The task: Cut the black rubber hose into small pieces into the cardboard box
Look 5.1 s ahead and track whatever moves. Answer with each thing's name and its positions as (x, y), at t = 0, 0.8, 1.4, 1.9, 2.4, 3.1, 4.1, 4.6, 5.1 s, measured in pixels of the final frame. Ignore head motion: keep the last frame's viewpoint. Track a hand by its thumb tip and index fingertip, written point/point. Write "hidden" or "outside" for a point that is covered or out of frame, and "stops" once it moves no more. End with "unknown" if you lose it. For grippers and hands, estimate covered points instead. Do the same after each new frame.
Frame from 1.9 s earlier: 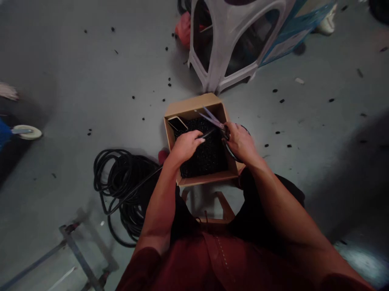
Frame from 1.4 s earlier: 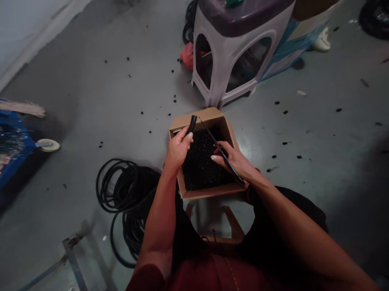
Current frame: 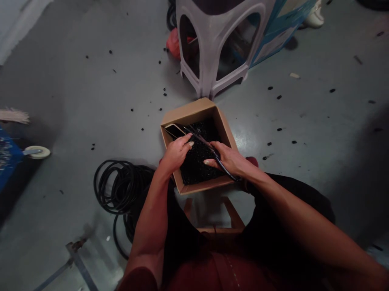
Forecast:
large black-handled scissors: (212, 150) (212, 150) (212, 151) (212, 151) (211, 150) (212, 149) (212, 151) (213, 150) (220, 134)
long black rubber hose: (191, 138) (193, 138) (193, 139) (194, 141) (193, 140) (195, 140) (194, 142) (193, 142) (209, 150)
left hand: (191, 143)/(194, 135) (194, 140)/(197, 143) (196, 141)/(196, 150) (195, 144)/(196, 151) (194, 144)/(196, 149) (197, 144)/(196, 151) (196, 144)/(197, 151) (198, 147)/(199, 147) (210, 157)/(213, 150)
right hand: (204, 162)/(207, 148) (209, 156)/(209, 153) (213, 158)/(211, 156) (210, 158)/(210, 153) (208, 158)/(211, 154) (208, 158)/(208, 148) (209, 157)/(214, 157) (209, 155)/(214, 155) (211, 149)/(212, 139)

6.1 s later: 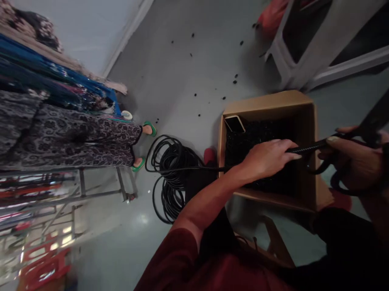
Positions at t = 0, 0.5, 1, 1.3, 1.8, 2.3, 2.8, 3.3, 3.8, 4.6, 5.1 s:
large black-handled scissors: hidden hidden (314, 163) (294, 151) (302, 151) (313, 152) (313, 151) (312, 152) (309, 152) stops
long black rubber hose: (307, 149) (305, 145) (269, 106) (276, 107) (280, 122) (285, 125) (285, 123) (287, 127) (285, 130) stops
left hand: (300, 154)/(302, 151) (296, 149)/(296, 147) (261, 114)/(264, 117) (267, 114)/(267, 122) (282, 125)/(281, 127) (288, 129)/(286, 132) (285, 126)/(284, 129) (289, 130)/(286, 135) (287, 134)/(282, 139) (286, 133)/(278, 142) (287, 132)/(272, 145)

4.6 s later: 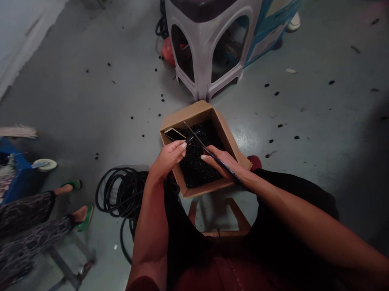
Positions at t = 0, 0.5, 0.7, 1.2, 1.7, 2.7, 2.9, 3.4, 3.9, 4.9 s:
long black rubber hose: (188, 141) (188, 142) (189, 142) (187, 144) (186, 145) (183, 136) (182, 134) (183, 138) (186, 141) (188, 143)
left hand: (188, 143)/(190, 150) (189, 143)/(186, 154) (188, 144)/(186, 155) (188, 148)/(191, 146) (187, 148)/(189, 144) (183, 143)/(187, 136) (182, 142)/(184, 131) (185, 142)/(187, 134) (187, 144)/(188, 136) (190, 147)/(191, 139)
right hand: (203, 158)/(208, 161) (203, 158)/(209, 160) (203, 158)/(209, 161) (202, 158)/(203, 156) (203, 158)/(208, 160) (205, 150)/(207, 152) (204, 153)/(204, 151) (202, 158)/(203, 153) (203, 159)/(205, 153) (204, 158)/(209, 157)

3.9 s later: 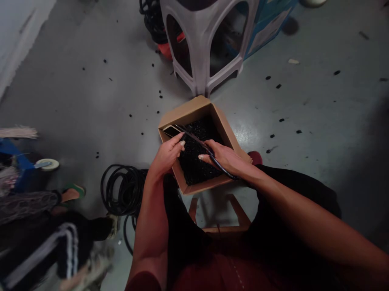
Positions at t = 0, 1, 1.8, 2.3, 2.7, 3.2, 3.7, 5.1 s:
large black-handled scissors: (207, 149) (207, 149) (207, 147) (209, 148) (214, 148) (216, 147) (217, 148) (217, 144)
long black rubber hose: (184, 138) (185, 140) (186, 139) (188, 142) (193, 140) (196, 140) (196, 141) (197, 135)
left hand: (184, 142)/(185, 133) (187, 144)/(189, 136) (189, 141)/(189, 150) (191, 143)/(193, 140) (196, 142)/(196, 139) (199, 142)/(198, 144) (199, 143)/(199, 143) (197, 139)/(198, 136)
right hand: (201, 157)/(203, 150) (202, 156)/(207, 155) (202, 155)/(206, 151) (203, 156)/(209, 152) (208, 153)/(214, 151) (212, 153)/(217, 152) (213, 154)/(218, 153) (214, 152)/(218, 148)

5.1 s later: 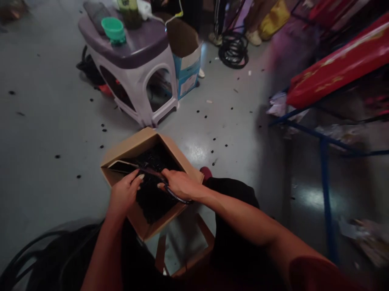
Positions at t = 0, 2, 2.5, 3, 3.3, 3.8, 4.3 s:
large black-handled scissors: (160, 177) hidden hidden (163, 162) (164, 157) (160, 168) (158, 166)
long black rubber hose: (140, 172) hidden hidden (154, 177) (150, 173) (146, 183) (142, 182)

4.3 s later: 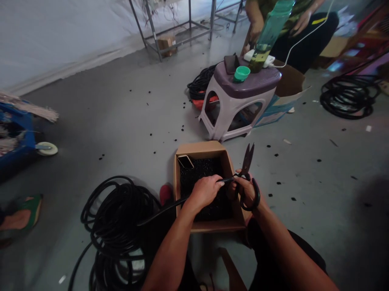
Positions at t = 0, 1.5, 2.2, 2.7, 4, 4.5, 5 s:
large black-handled scissors: (246, 175) (223, 181) stops
long black rubber hose: (226, 180) (208, 166) (212, 169) stops
left hand: (222, 182)/(224, 182) (211, 167)/(208, 163) (214, 170)/(213, 168) (216, 168)/(215, 179) (213, 173)/(212, 169) (215, 171)/(215, 178) (215, 172)/(214, 177)
right hand: (233, 176)/(238, 171) (217, 189)/(218, 179) (219, 186)/(219, 183) (220, 187)/(222, 186) (219, 188)/(220, 186) (221, 188)/(223, 187) (221, 189)/(223, 188)

